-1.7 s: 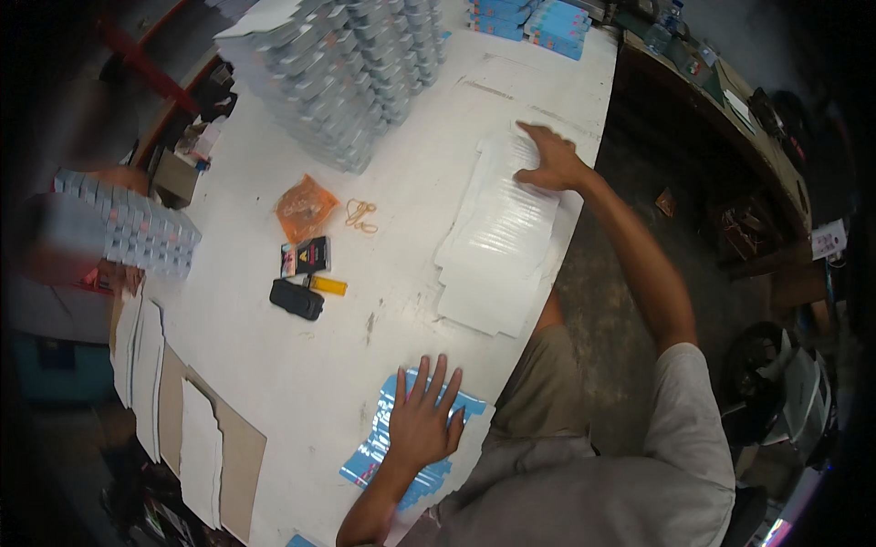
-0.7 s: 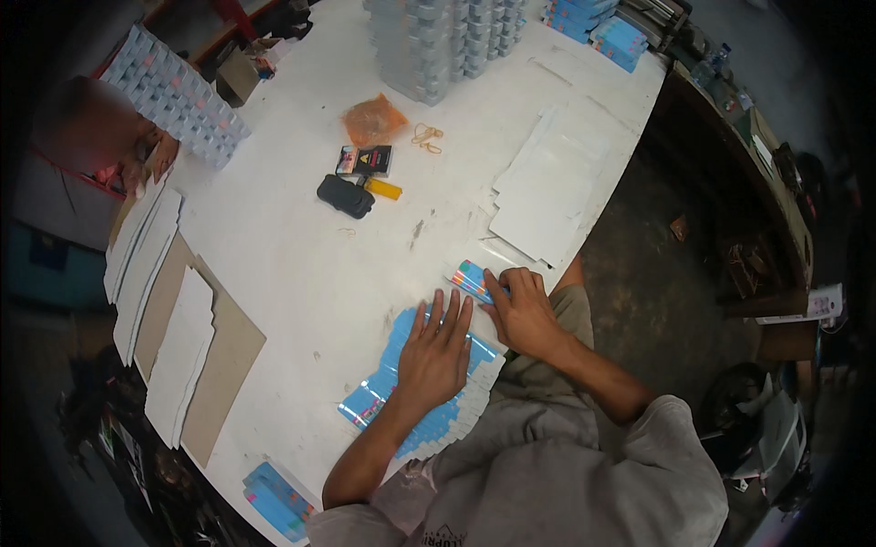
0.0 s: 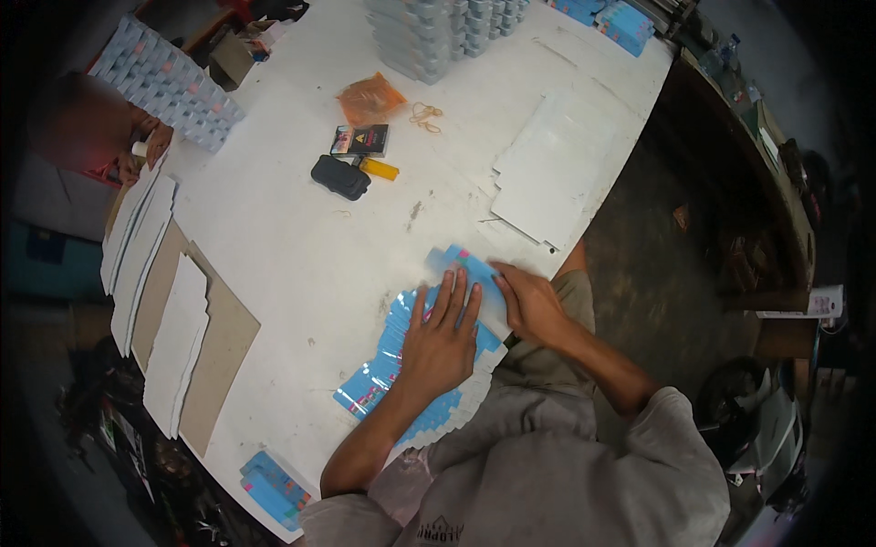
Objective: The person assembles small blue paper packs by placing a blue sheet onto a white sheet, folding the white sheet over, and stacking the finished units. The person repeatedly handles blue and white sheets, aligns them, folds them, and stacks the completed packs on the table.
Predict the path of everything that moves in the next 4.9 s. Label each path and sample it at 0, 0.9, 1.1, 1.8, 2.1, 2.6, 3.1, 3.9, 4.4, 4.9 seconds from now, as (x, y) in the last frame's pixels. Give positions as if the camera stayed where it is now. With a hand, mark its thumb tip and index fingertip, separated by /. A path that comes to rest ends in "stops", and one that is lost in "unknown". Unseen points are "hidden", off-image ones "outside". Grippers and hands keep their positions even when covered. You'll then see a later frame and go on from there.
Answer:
blue and white carton blank: hidden hidden hidden (535, 205) (517, 241) hidden hidden hidden hidden hidden
blue and white carton blank: hidden hidden hidden hidden hidden (507, 262) (471, 319) hidden hidden hidden
blue and white carton blank: hidden hidden hidden hidden hidden hidden hidden (537, 197) (475, 300) hidden
left hand: (472, 333)/(472, 288) (474, 346)/(477, 287) (481, 336)/(479, 282) (486, 338)/(479, 295) (480, 333)/(474, 298) (481, 329)/(473, 292) (488, 339)/(478, 289) (484, 338)/(483, 296) (480, 339)/(490, 287) (489, 338)/(478, 296)
right hand: (493, 290)/(488, 269) (501, 278)/(503, 267) (505, 286)/(500, 275) (529, 239)/(527, 218) (511, 273)/(505, 252) (516, 271)/(511, 237) (523, 252)/(517, 232) (527, 236)/(532, 203) (501, 296)/(496, 288) (536, 223)/(531, 201)

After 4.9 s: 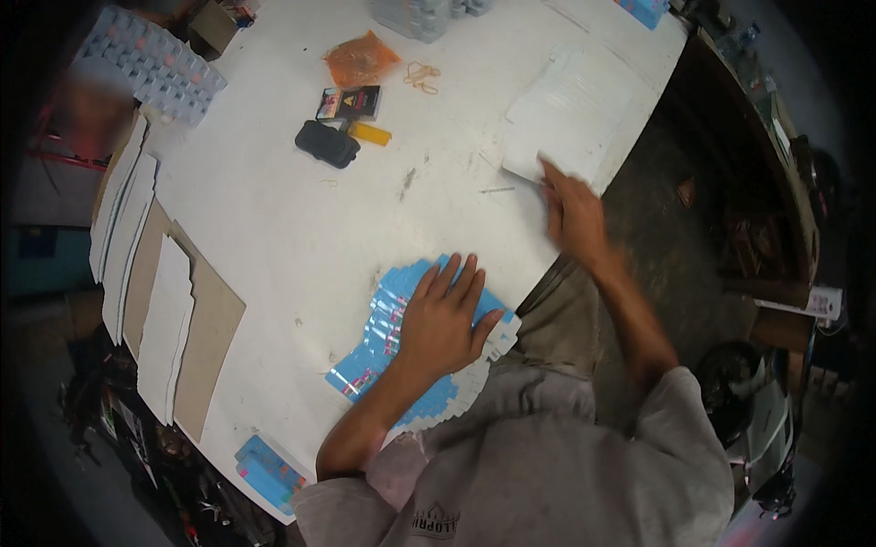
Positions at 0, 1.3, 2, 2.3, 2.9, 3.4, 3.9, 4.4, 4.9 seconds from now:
blue and white carton blank: hidden (524, 207) (473, 294) hidden hidden hidden hidden hidden hidden
blue and white carton blank: hidden hidden (524, 224) (523, 221) (469, 271) hidden hidden hidden hidden
blue and white carton blank: hidden hidden hidden hidden (541, 187) (538, 187) (472, 296) hidden hidden
blue and white carton blank: hidden hidden hidden hidden hidden hidden (537, 196) (476, 254) hidden
left hand: (489, 315)/(478, 269) (497, 316)/(493, 285) (478, 321)/(482, 260) (479, 321)/(470, 271) (475, 317)/(474, 265) (484, 316)/(471, 265) (478, 317)/(474, 263) (476, 312)/(480, 260) (471, 320)/(473, 257)
right hand: (543, 193)/(538, 169) (552, 208)/(537, 178) (497, 288)/(492, 272) (507, 263)/(513, 227) (495, 274)/(485, 257) (538, 229)/(537, 198) (496, 279)/(495, 260) (499, 263)/(497, 235) (491, 284)/(485, 269)

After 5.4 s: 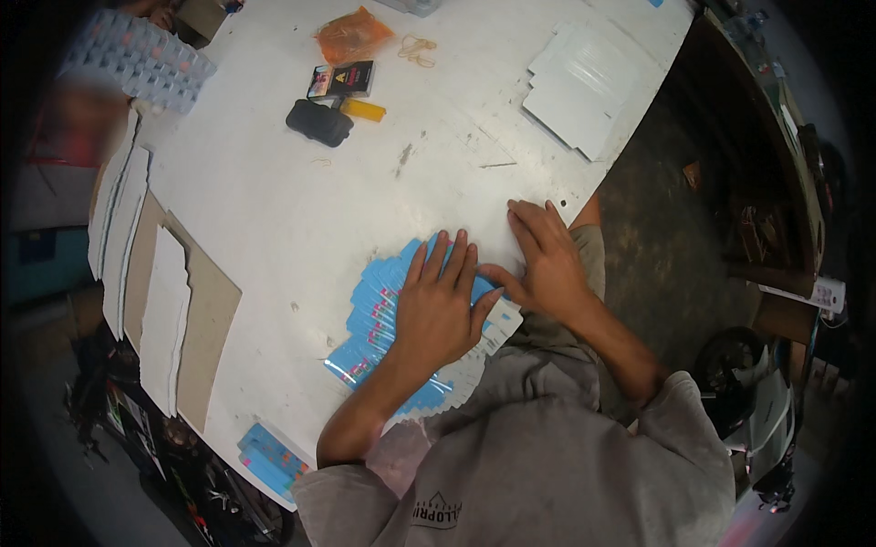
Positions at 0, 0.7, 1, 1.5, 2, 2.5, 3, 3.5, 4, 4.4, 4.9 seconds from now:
blue and white carton blank: hidden (488, 235) (470, 279) hidden hidden hidden hidden hidden hidden hidden hidden
blue and white carton blank: hidden hidden hidden hidden (507, 188) (477, 278) hidden hidden hidden hidden hidden
blue and white carton blank: hidden hidden hidden hidden hidden (535, 198) (470, 267) hidden hidden hidden hidden
blue and white carton blank: hidden hidden hidden hidden hidden hidden hidden hidden (541, 144) (524, 188) (477, 267)
right hand: (489, 270)/(519, 213) (503, 246)/(501, 226) (549, 160)/(552, 140) (495, 263)/(487, 251) (522, 206)/(515, 184) (507, 226)/(525, 192) (496, 266)/(489, 233) (505, 244)/(506, 209) (563, 155)/(556, 126) (519, 210)/(516, 177) (522, 218)/(521, 197)

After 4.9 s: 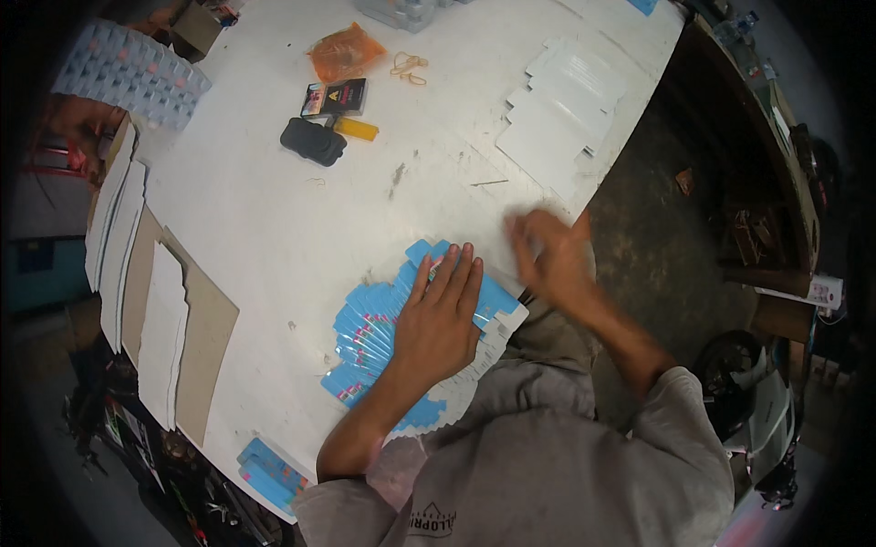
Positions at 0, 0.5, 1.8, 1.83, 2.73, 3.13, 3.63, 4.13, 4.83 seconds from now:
stack of white carton blanks: (567, 101) (567, 101) (576, 101) (575, 103) (535, 132) stops
blue and white carton blank: hidden hidden hidden hidden (494, 230) (467, 300) hidden hidden hidden
blue and white carton blank: hidden hidden hidden hidden hidden (529, 170) (462, 290) hidden hidden
left hand: (469, 322)/(474, 262) (471, 322)/(469, 257) (496, 318)/(475, 267) (497, 315)/(476, 266) (480, 307)/(471, 257) (480, 315)/(474, 263) (479, 309)/(475, 256) (479, 309)/(463, 259) (495, 322)/(474, 274)
right hand: (514, 233)/(512, 212) (491, 279)/(473, 259) (572, 94)/(597, 52) (575, 97)/(598, 55) (500, 248)/(500, 212) (531, 208)/(527, 175) (483, 289)/(478, 267) (487, 268)/(492, 234) (528, 204)/(523, 173)

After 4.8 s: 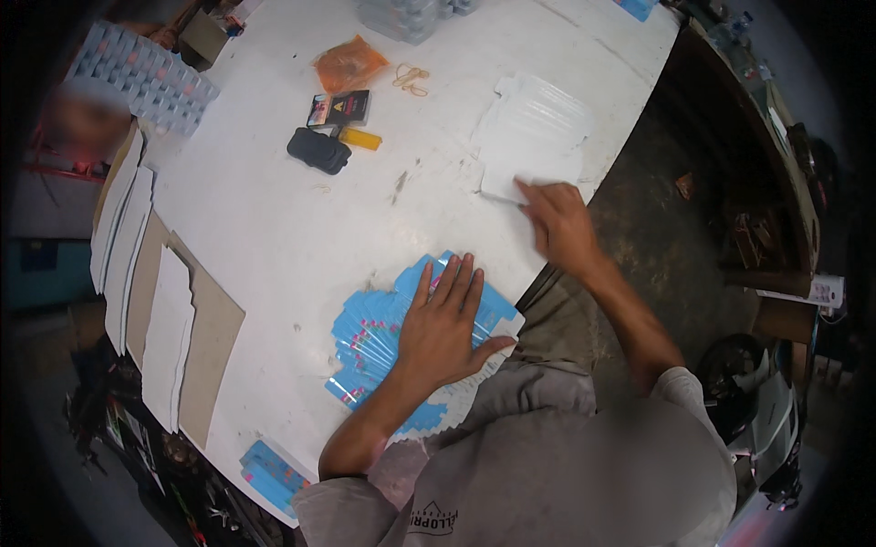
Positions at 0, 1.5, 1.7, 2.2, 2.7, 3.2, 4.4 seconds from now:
left hand: (496, 325)/(475, 278) (481, 327)/(480, 261) (498, 332)/(473, 262) (485, 317)/(469, 274) (479, 311)/(470, 263) (483, 314)/(475, 272) (481, 319)/(478, 269)
right hand: (527, 210)/(522, 180) (489, 291)/(495, 292) (484, 291)/(490, 287) (518, 262)/(517, 231) (499, 256)/(493, 234) (506, 239)/(499, 214) (499, 249)/(501, 217)

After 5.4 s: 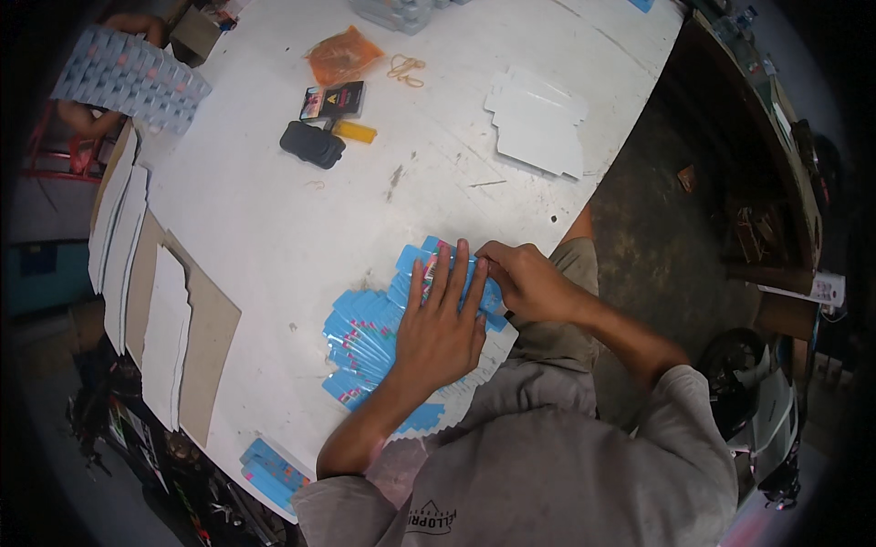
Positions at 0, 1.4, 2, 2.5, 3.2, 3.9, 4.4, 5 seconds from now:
blue and white carton blank: hidden hidden hidden (502, 211) (473, 262) hidden hidden hidden
blue and white carton blank: hidden hidden hidden hidden hidden (512, 254) (474, 291) hidden
right hand: (488, 272)/(485, 269) (493, 292)/(489, 285) (505, 241)/(504, 217) (515, 224)/(508, 193) (509, 252)/(506, 243) (495, 293)/(508, 263) (485, 291)/(477, 277) (523, 224)/(525, 200)

